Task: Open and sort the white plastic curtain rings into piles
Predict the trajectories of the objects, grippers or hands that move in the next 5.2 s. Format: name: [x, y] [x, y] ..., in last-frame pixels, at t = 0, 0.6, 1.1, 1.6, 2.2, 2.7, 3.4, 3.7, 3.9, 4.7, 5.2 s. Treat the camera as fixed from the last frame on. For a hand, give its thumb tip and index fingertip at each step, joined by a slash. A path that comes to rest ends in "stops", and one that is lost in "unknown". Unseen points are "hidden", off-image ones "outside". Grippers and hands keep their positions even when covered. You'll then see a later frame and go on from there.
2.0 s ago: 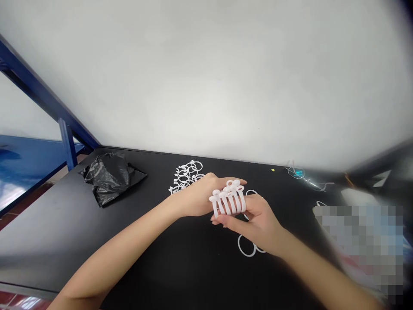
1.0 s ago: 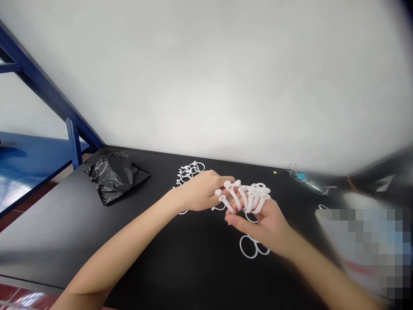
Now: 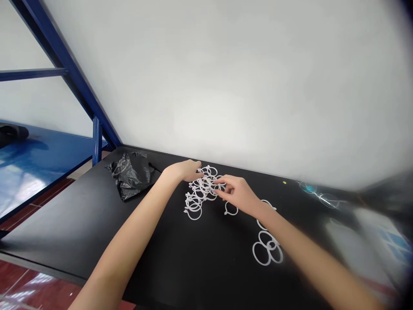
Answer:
bunch of white curtain rings: [268, 245] [268, 245] [280, 238] [276, 240] [259, 244] [273, 209] [291, 183] [288, 178] [295, 176] [293, 169] [309, 180]
left hand: [204, 174]/[200, 168] [237, 211]/[240, 211] [237, 211]/[238, 215] [257, 247]/[263, 244] [237, 225]/[241, 230] [253, 197]/[252, 187] [261, 176]/[264, 173] [261, 172]/[265, 170] [264, 173]/[273, 173] [276, 211]/[290, 212] [287, 226]/[294, 229]
right hand: [217, 190]/[215, 187] [268, 238]/[265, 227] [268, 215]/[267, 218] [273, 212]/[272, 211] [259, 245]/[261, 244] [266, 210]/[261, 209] [270, 184]/[268, 182] [276, 182]/[273, 181] [278, 180]/[275, 182] [286, 188]/[278, 205] [269, 187]/[255, 184]

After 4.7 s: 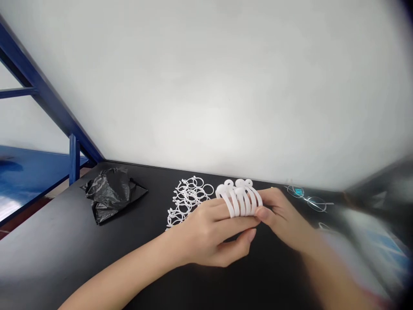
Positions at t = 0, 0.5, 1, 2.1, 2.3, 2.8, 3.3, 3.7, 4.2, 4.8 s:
bunch of white curtain rings: [239, 198] [248, 214] [243, 209] [241, 218] [247, 213] [235, 214] [233, 217] stops
left hand: [248, 232]/[263, 231] [259, 249]/[267, 252] [256, 249]/[256, 262] [245, 249]/[251, 185] [242, 234]/[246, 186] [220, 212]/[233, 205] [226, 213]/[234, 209] [225, 212]/[229, 209] [222, 209]/[233, 205] [223, 210]/[235, 208]
right hand: [254, 207]/[255, 221] [239, 206]/[226, 202] [232, 209]/[218, 198] [257, 237]/[241, 242] [251, 237]/[246, 232] [222, 248]/[226, 238] [226, 220]/[220, 239] [232, 206]/[215, 235] [223, 218]/[218, 239] [229, 211]/[216, 240]

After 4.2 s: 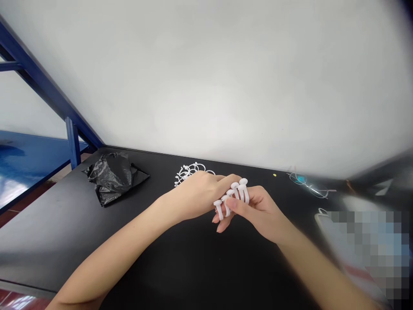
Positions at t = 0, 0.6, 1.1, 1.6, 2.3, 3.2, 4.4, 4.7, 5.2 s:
bunch of white curtain rings: [232, 197] [233, 200] [233, 201] [233, 200] [236, 196] [229, 201] [234, 192] [236, 197] [245, 209]
left hand: [224, 191]/[235, 188] [225, 193]/[237, 191] [230, 193]/[241, 190] [229, 192]/[242, 189] [228, 192]/[234, 190] [229, 200]/[242, 197] [220, 193]/[219, 187] [216, 196]/[209, 199] [233, 196]/[215, 206]
right hand: [225, 198]/[219, 218] [232, 192]/[218, 219] [231, 186]/[220, 222] [237, 184]/[226, 225] [215, 209]/[220, 222] [233, 204]/[212, 235] [224, 200]/[217, 218] [225, 206]/[217, 224] [226, 219]/[217, 229]

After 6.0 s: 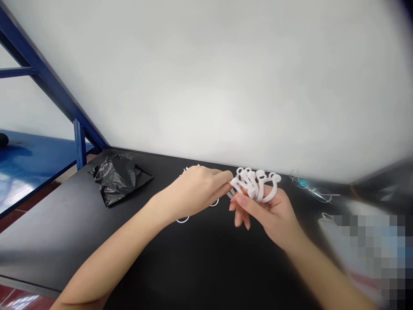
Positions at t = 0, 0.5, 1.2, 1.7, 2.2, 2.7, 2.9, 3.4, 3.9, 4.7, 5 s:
bunch of white curtain rings: [254, 185] [261, 189] [212, 178] hidden hidden hidden hidden hidden hidden hidden hidden
pile of white curtain rings: [192, 177] [192, 177] [192, 177] [190, 201] [197, 205] [232, 225] [237, 235] [235, 230] [235, 234] stops
white plastic curtain ring: hidden hidden hidden hidden hidden hidden hidden hidden hidden [221, 222] [244, 249]
left hand: [230, 184]/[220, 192] [238, 187]/[217, 195] [186, 174]/[184, 174] [198, 258]/[199, 199] [197, 225]/[194, 181] [225, 230]/[230, 204] [226, 233]/[232, 214] [221, 215]/[223, 206] [215, 203]/[217, 204] [222, 210]/[224, 207] [235, 235]/[237, 226]
right hand: [236, 197]/[232, 208] [249, 196]/[241, 218] [201, 192]/[206, 188] [213, 177]/[212, 177] [196, 195]/[197, 177] [230, 213]/[230, 197] [237, 218]/[237, 203] [248, 215]/[246, 212] [243, 229]/[240, 223] [234, 221]/[232, 220] [244, 228]/[240, 230]

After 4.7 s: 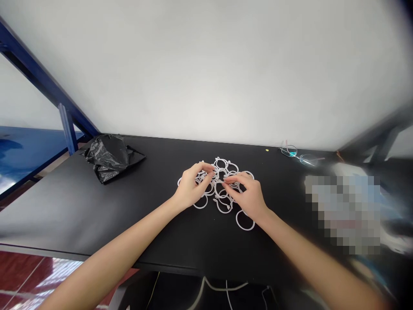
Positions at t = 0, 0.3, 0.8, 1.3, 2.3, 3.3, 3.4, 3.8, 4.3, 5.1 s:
white plastic curtain ring: [210, 177] [228, 190] [232, 191] [231, 194] [162, 173] stops
white plastic curtain ring: hidden hidden hidden hidden hidden [221, 189] [219, 189] [223, 187] [225, 193] [175, 165]
left hand: [212, 173]/[214, 171] [223, 189]/[226, 183] [224, 191]/[230, 188] [224, 193]/[234, 190] [160, 178]/[159, 177] [226, 183]/[219, 196] [225, 183]/[216, 197] [225, 185]/[227, 178] [231, 200]/[225, 195] [184, 166]/[176, 162]
right hand: [225, 183]/[223, 183] [233, 184]/[229, 185] [224, 200]/[225, 182] [223, 203]/[226, 186] [240, 182]/[238, 172] [226, 201]/[228, 184] [226, 200]/[226, 187] [233, 191]/[228, 190] [233, 198]/[226, 197] [236, 194]/[228, 195]

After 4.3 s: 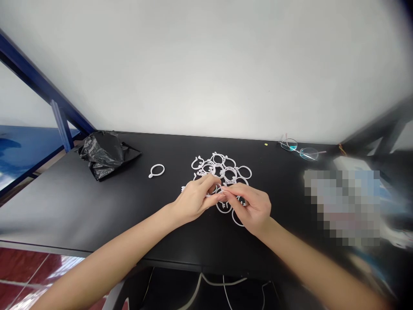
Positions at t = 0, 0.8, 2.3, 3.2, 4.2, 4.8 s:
white plastic curtain ring: [217, 189] [171, 161] stops
white plastic curtain ring: hidden hidden [214, 180] [210, 193] [168, 159] [164, 161]
left hand: [225, 195]/[220, 190] [180, 162]/[172, 158] [210, 172]/[211, 180] [217, 191]/[213, 186] [178, 158]/[175, 157] [191, 164]/[193, 163]
right hand: [227, 193]/[219, 192] [230, 190]/[222, 190] [226, 189]/[224, 185] [216, 199]/[213, 195] [224, 191]/[219, 185] [227, 188]/[220, 185]

